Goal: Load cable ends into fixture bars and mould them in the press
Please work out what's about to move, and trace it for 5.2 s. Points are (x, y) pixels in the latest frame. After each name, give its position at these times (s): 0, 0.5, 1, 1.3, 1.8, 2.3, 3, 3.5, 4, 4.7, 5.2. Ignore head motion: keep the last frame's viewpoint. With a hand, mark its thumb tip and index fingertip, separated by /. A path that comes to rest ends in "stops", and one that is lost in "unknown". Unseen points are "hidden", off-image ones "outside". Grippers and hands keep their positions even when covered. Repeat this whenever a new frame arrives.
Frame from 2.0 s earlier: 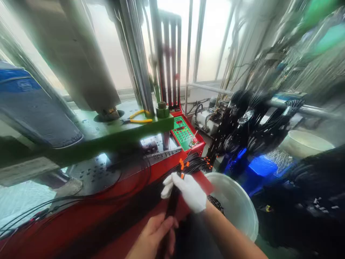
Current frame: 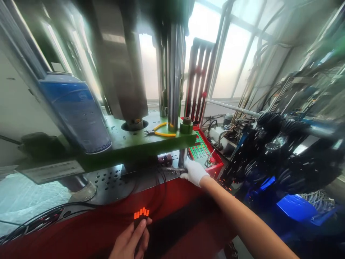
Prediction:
black cable bundle with orange tips: hidden (151, 232) (167, 235) (168, 241) (173, 249) (176, 239) (169, 238) (171, 244) (170, 240) (165, 250) (170, 247)
metal fixture bar with pins: (174, 170) (192, 180) (192, 194) (182, 194) (181, 193) (177, 194) (187, 193) (176, 193) (175, 196) (171, 199) (169, 202)
right hand: (182, 177)/(185, 164) (200, 194)/(202, 192) (198, 205)/(188, 188) (189, 208)/(180, 190) (189, 209)/(179, 189) (186, 214)/(180, 192) (192, 207)/(183, 187) (187, 214)/(177, 193) (186, 216)/(177, 194) (184, 222)/(173, 197) (181, 228)/(172, 200)

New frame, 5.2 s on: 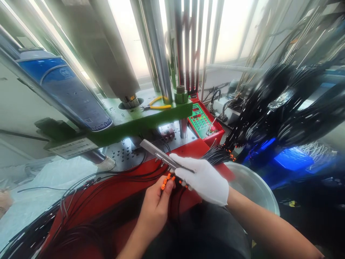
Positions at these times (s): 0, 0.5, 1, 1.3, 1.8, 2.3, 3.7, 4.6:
black cable bundle with orange tips: (171, 186) (168, 185) (169, 187) (171, 185) (168, 183) (169, 185) (173, 183) (176, 180)
metal fixture bar with pins: (166, 158) (173, 158) (168, 160) (168, 163) (173, 160) (172, 161) (175, 162) (178, 162)
left hand: (173, 183)/(172, 194) (165, 179)/(168, 183) (168, 184)/(170, 193) (173, 182)/(174, 190) (164, 177)/(169, 179) (165, 179)/(171, 182) (166, 180)/(171, 173) (172, 174)/(172, 186)
right hand: (177, 172)/(169, 157) (183, 178)/(171, 162) (180, 181)/(166, 167) (178, 177)/(167, 159) (179, 180)/(169, 162) (179, 181)/(168, 168) (183, 182)/(170, 165) (183, 179)/(175, 156)

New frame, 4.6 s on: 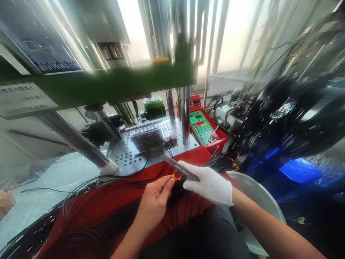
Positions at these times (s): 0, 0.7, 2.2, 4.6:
black cable bundle with orange tips: (178, 187) (185, 168) (177, 165) (177, 165)
metal fixture bar with pins: (181, 168) (191, 161) (185, 164) (185, 164)
black cable bundle with moulded ends: (151, 144) (144, 140) (147, 132) hidden
left hand: (174, 181)/(174, 193) (146, 141)/(140, 142) (157, 144)/(159, 150) unknown
right hand: (186, 186)/(178, 162) (191, 164)/(194, 166) unknown

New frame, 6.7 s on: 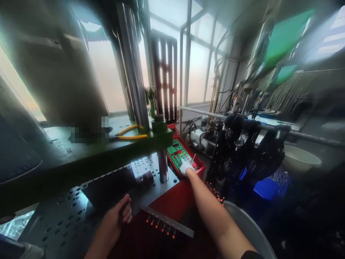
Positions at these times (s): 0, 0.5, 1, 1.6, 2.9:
right hand: (178, 168)/(180, 165) (177, 171)/(179, 167) (175, 171)/(177, 166) (182, 178)/(184, 175) (179, 176)/(180, 172)

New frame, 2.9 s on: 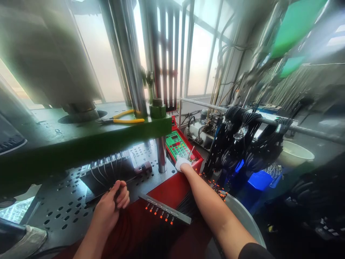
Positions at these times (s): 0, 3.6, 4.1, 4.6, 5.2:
metal fixture bar with pins: (105, 160) hidden hidden (128, 221) (158, 201)
black cable bundle with moulded ends: (109, 180) hidden hidden (127, 240) (141, 246)
right hand: (176, 166)/(177, 161) (154, 194)/(158, 204) (177, 158)/(178, 155) (174, 154)/(176, 152) (166, 220)/(181, 233)

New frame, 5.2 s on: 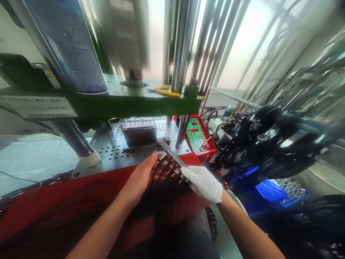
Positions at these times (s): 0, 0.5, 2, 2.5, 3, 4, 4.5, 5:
black cable bundle with orange tips: (169, 180) (169, 180) (169, 180) (169, 180) (168, 181) hidden hidden (142, 139)
metal fixture bar with pins: (177, 173) (177, 173) (177, 173) (177, 173) (174, 170) hidden hidden (137, 128)
metal fixture bar with pins: (175, 158) (188, 165) (195, 155) (168, 151) (172, 157) stops
black cable bundle with moulded ends: (163, 175) (171, 181) hidden hidden (24, 168) stops
left hand: (160, 158)/(169, 161) (179, 194)/(179, 208) unknown
right hand: (180, 169)/(189, 182) (193, 161)/(186, 180) (192, 164)/(190, 164) (173, 160)/(179, 156) (184, 180)/(193, 180) unknown

